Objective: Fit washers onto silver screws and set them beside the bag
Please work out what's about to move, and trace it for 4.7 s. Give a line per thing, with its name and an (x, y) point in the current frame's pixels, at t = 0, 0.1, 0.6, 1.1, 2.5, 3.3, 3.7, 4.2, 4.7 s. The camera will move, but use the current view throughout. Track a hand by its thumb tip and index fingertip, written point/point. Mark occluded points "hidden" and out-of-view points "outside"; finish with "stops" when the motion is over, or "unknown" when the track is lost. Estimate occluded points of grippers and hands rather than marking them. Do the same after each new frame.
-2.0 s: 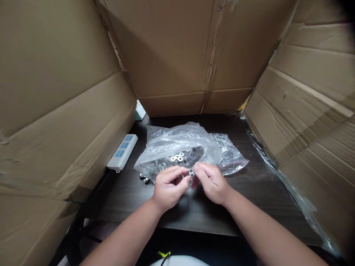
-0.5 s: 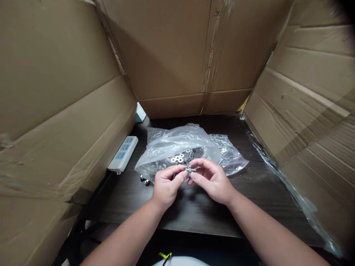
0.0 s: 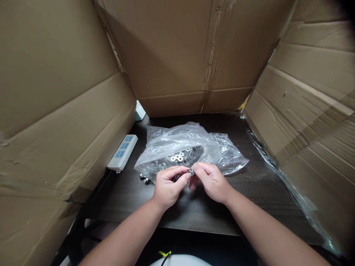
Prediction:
silver screw with washer and nut: (190, 171) (190, 171) (191, 172) (190, 171) (190, 175) (156, 173) (136, 180) (139, 178) (139, 178)
left hand: (190, 175)/(192, 174) (189, 174)/(190, 171) (189, 175)/(190, 173) (187, 174)/(189, 173) (188, 182)/(194, 175) (151, 184)/(153, 178) (133, 184)/(136, 181) (126, 186)/(131, 184) (180, 166)/(188, 163)
right hand: (194, 166)/(192, 180) (194, 167)/(190, 170) (193, 174)/(190, 173) (192, 174)/(189, 168) (192, 172)/(194, 183) (204, 162)/(195, 167) (199, 165)/(192, 170) (198, 169)/(191, 172) (191, 182)/(183, 180)

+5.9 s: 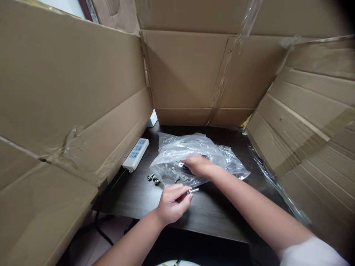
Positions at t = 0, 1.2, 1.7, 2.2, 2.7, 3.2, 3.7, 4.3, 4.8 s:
silver screw: (194, 191) (183, 175) (179, 179) (176, 179) (175, 179) (198, 167) stops
flat silver washer: (181, 164) (187, 172) (179, 179) (174, 179) (174, 179) (196, 167) stops
left hand: (190, 197)/(196, 192) (183, 181)/(187, 177) (178, 176)/(179, 182) (177, 178)/(174, 188) (177, 179)/(173, 190) (198, 169)/(199, 175) (197, 168)/(200, 168) (197, 166)/(199, 170) (195, 166)/(196, 172)
right hand: (187, 167)/(183, 168) (187, 172)/(183, 169) (187, 181)/(177, 177) (183, 154)/(181, 154) (185, 157)/(186, 160) (204, 167)/(203, 161) (204, 166)/(200, 162) (203, 168)/(200, 163) (202, 168)/(200, 163)

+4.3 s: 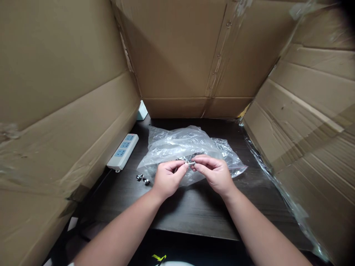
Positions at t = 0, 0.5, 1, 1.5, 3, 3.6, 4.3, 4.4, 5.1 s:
right hand: (195, 167)/(193, 162) (195, 167)/(192, 162) (197, 165)/(192, 164) (199, 163)/(193, 157) (199, 158)/(195, 174) (196, 167)/(192, 172) (196, 166)/(193, 173) (200, 160)/(194, 174) (199, 160)/(194, 174)

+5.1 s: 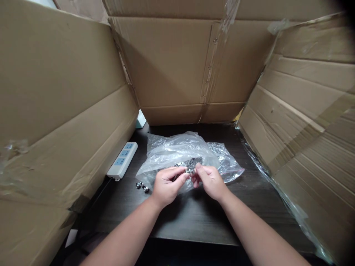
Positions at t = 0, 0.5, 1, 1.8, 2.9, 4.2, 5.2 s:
right hand: (196, 165)/(192, 179) (191, 172)/(190, 175) (192, 176)/(191, 168) (192, 175)/(189, 170) (197, 165)/(196, 177) (192, 173)/(191, 176) (192, 173)/(190, 179)

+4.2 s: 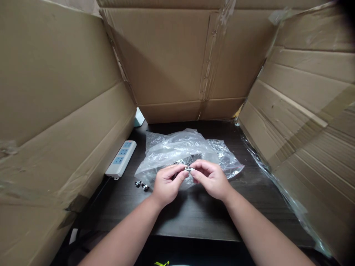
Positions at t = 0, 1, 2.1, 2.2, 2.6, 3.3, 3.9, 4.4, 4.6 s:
right hand: (191, 171)/(190, 174) (191, 170)/(189, 176) (193, 165)/(194, 175) (194, 164)/(192, 169) (190, 170)/(191, 175) (192, 167)/(194, 180) (190, 171)/(190, 176) (190, 174)/(189, 169) (190, 173)/(189, 175)

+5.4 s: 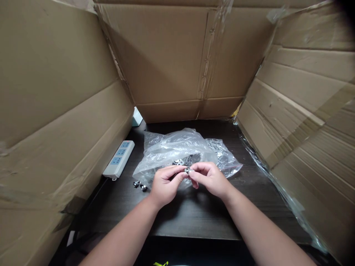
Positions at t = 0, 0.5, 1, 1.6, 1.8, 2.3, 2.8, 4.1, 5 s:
right hand: (189, 173)/(190, 179) (189, 174)/(189, 170) (192, 165)/(191, 175) (190, 169)/(192, 179) (192, 168)/(190, 171) (191, 167)/(192, 179) (189, 173)/(188, 174) (189, 173)/(189, 176) (191, 167)/(190, 176)

